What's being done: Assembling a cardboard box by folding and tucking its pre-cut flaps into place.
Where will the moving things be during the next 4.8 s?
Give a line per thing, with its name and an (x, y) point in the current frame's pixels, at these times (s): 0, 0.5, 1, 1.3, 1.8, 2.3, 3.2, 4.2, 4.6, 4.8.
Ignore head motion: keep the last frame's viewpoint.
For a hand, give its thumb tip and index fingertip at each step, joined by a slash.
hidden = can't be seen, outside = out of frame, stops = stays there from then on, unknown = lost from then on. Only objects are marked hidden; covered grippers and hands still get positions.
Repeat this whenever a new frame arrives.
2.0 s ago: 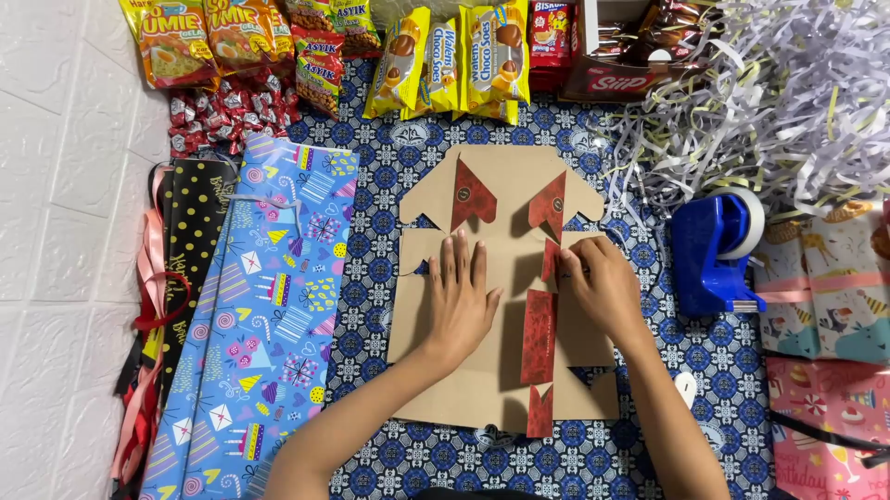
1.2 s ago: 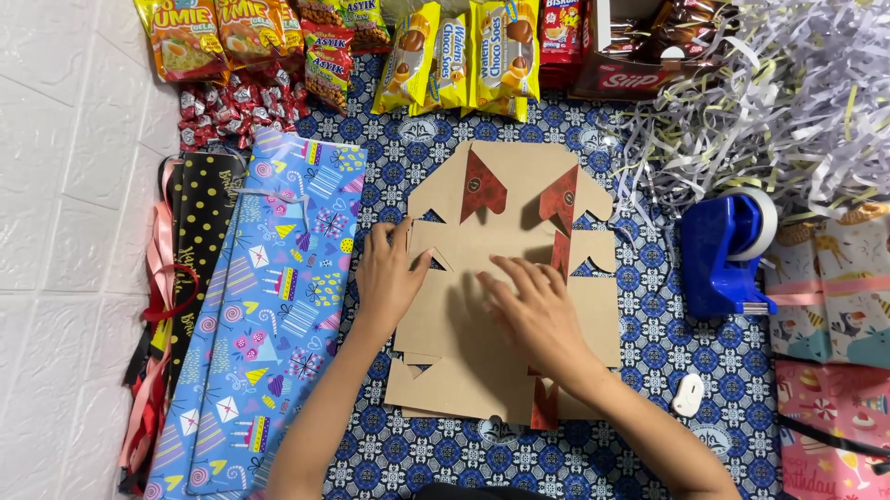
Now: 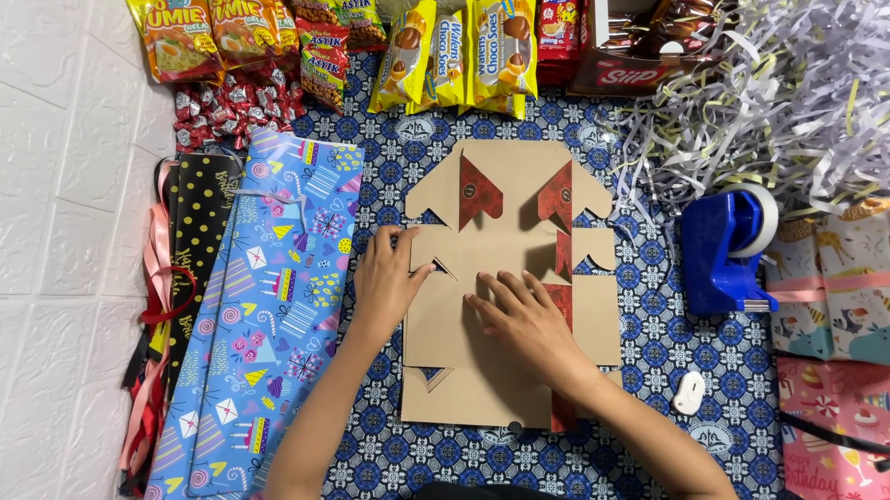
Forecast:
left hand: (430, 268)/(414, 234) (434, 264)/(420, 226) (452, 265)/(447, 234) (456, 271)/(451, 232) (464, 277)/(455, 232) (484, 314)/(485, 261) (488, 322)/(486, 279) (510, 326)/(491, 285) (467, 283)/(469, 259) (464, 289)/(468, 266)
right hand: (487, 331)/(471, 299) (487, 332)/(470, 299) (478, 310)/(472, 272) (475, 304)/(468, 266) (478, 300)/(473, 263) (520, 269)/(503, 234) (497, 272)/(477, 251) (493, 277)/(489, 246) (500, 274)/(491, 246) (501, 274)/(490, 246)

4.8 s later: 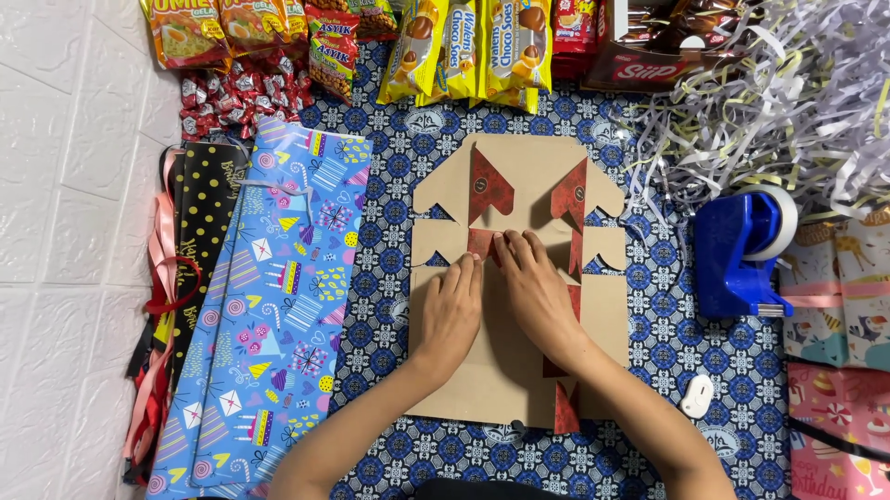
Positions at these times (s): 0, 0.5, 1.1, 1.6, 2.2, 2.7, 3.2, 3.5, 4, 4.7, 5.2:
left hand: (472, 286)/(477, 262) (470, 289)/(476, 270) (472, 304)/(475, 282) (474, 329)/(475, 297) (475, 330)/(469, 313) (478, 330)/(471, 298) (476, 326)/(472, 289) (477, 327)/(473, 292) (476, 328)/(467, 307) (464, 323)/(466, 292) (435, 334)/(414, 308)
right hand: (510, 271)/(500, 242) (504, 267)/(476, 237) (480, 261)/(473, 231) (488, 268)/(474, 226) (481, 280)/(469, 252) (482, 295)/(469, 270) (476, 276)/(474, 238) (479, 275)/(474, 228) (475, 278)/(470, 246) (494, 300)/(480, 286) (505, 327)/(500, 298)

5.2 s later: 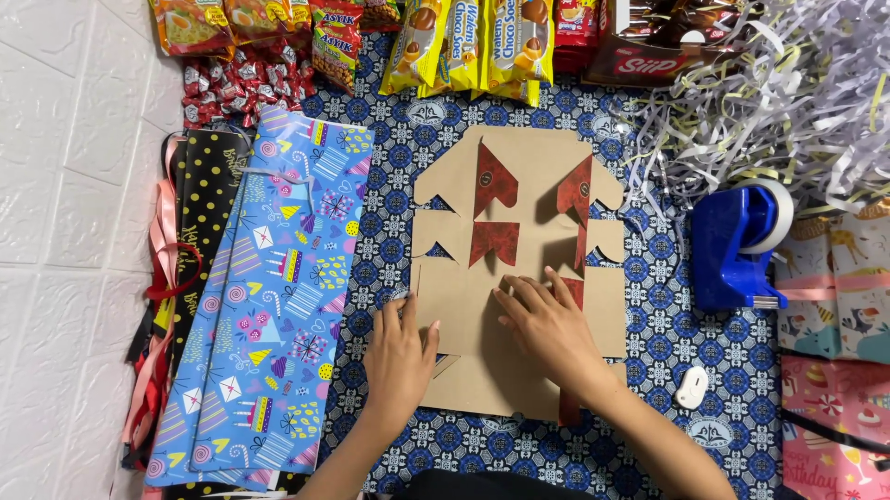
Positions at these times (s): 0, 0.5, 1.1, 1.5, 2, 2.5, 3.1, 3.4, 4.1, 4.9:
left hand: (434, 323)/(413, 297) (433, 323)/(423, 301) (488, 354)/(464, 305) (455, 337)/(433, 289) (508, 358)/(479, 309) (496, 352)/(488, 312) (485, 372)/(479, 335) (454, 376)/(460, 345) (468, 368)/(462, 341) (464, 374)/(463, 350)
right hand: (503, 317)/(498, 289) (506, 312)/(497, 289) (494, 301)/(486, 280) (494, 303)/(485, 282) (512, 303)/(501, 291) (499, 288)/(488, 271) (480, 304)/(465, 279) (477, 304)/(464, 276) (471, 298)/(464, 272) (473, 316)/(464, 277)

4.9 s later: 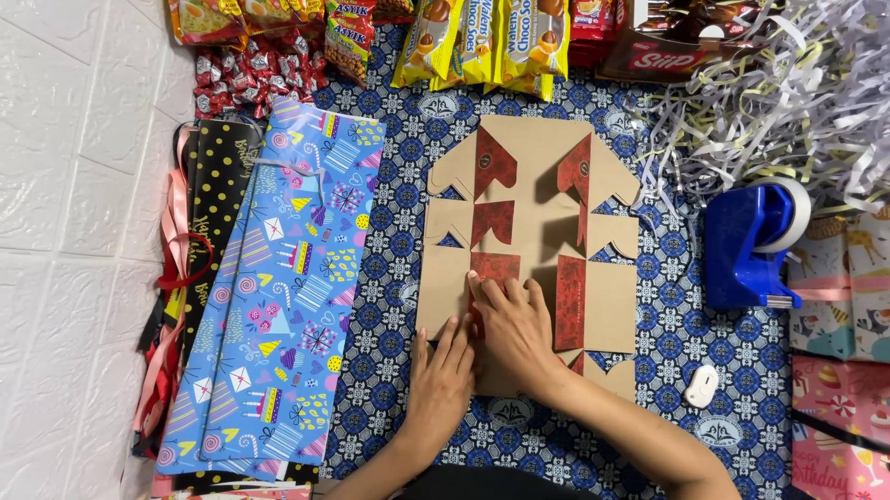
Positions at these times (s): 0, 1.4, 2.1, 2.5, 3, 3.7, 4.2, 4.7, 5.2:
brown die-cut cardboard box blank with red printed flaps: (530, 257) (529, 255) (528, 256) (532, 257) (517, 261) (534, 186) (525, 166) stops
left hand: (474, 369)/(473, 345) (456, 376)/(468, 333) (456, 367)/(459, 342) (435, 372)/(407, 344) (471, 322)/(455, 279) (434, 266)/(423, 225) (440, 295)/(410, 263) (448, 296)/(436, 257) (482, 318)/(481, 279)
right hand: (483, 310)/(475, 272) (481, 336)/(469, 304) (482, 375)/(467, 342) (533, 356)/(519, 318) (556, 295)/(589, 257) (586, 198)/(590, 171) (585, 201)/(604, 161) (495, 316)/(489, 296) (498, 317)/(497, 294)

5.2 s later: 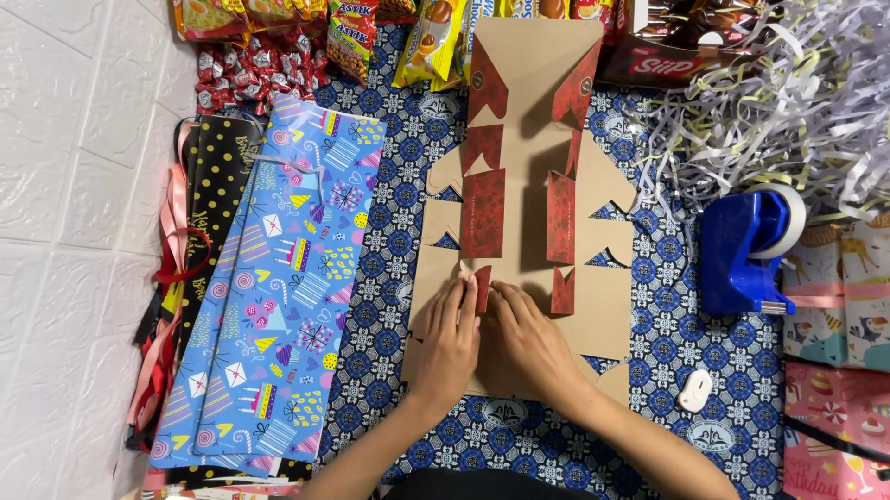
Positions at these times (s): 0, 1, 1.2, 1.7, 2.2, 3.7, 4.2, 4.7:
left hand: (477, 318)/(477, 280) (467, 333)/(482, 289) (473, 341)/(481, 290) (479, 341)/(482, 292) (458, 340)/(457, 304) (459, 270)/(450, 262) (464, 260)/(451, 239) (466, 260)/(450, 240)
right hand: (493, 317)/(493, 295) (503, 314)/(497, 276) (503, 312)/(493, 275) (488, 295)/(467, 266) (497, 297)/(468, 267) (479, 295)/(467, 267) (487, 301)/(464, 273) (467, 304)/(461, 283)

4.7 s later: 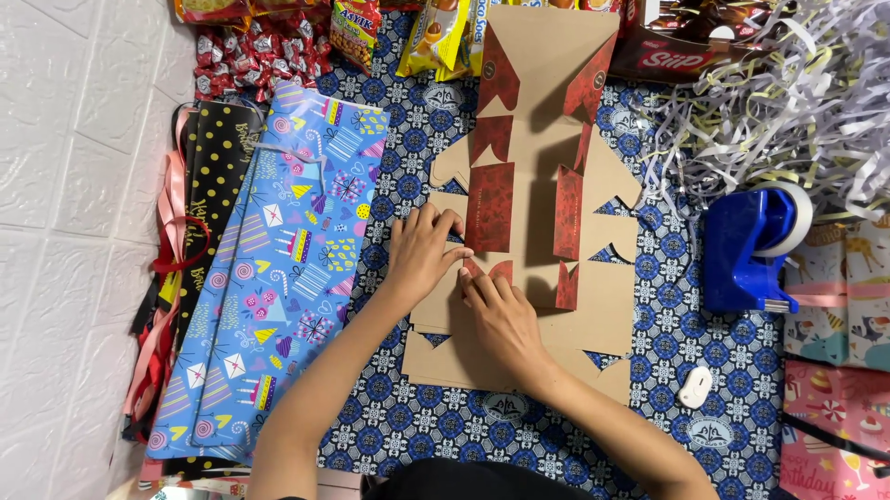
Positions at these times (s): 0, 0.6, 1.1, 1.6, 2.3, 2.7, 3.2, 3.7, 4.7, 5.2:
brown die-cut cardboard box blank with red printed flaps: (528, 165) (527, 165) (527, 166) (528, 165) (527, 166) (531, 170) (540, 171) (538, 172) (525, 267) (524, 263)
left hand: (470, 253)/(454, 233) (470, 252)/(454, 231) (470, 252)/(454, 232) (470, 252)/(454, 232) (470, 252)/(455, 233) (498, 283)/(488, 214) (471, 264)/(480, 217) (454, 261)/(445, 225) (552, 219)/(558, 189) (470, 203)/(463, 180)
right hand: (470, 297)/(464, 276) (475, 314)/(462, 295) (476, 328)/(465, 314) (473, 288)/(468, 271) (486, 344)/(482, 324) (561, 259)/(551, 238) (600, 264)/(600, 237) (623, 269)/(612, 249) (557, 196)/(557, 183) (610, 207)/(612, 193)

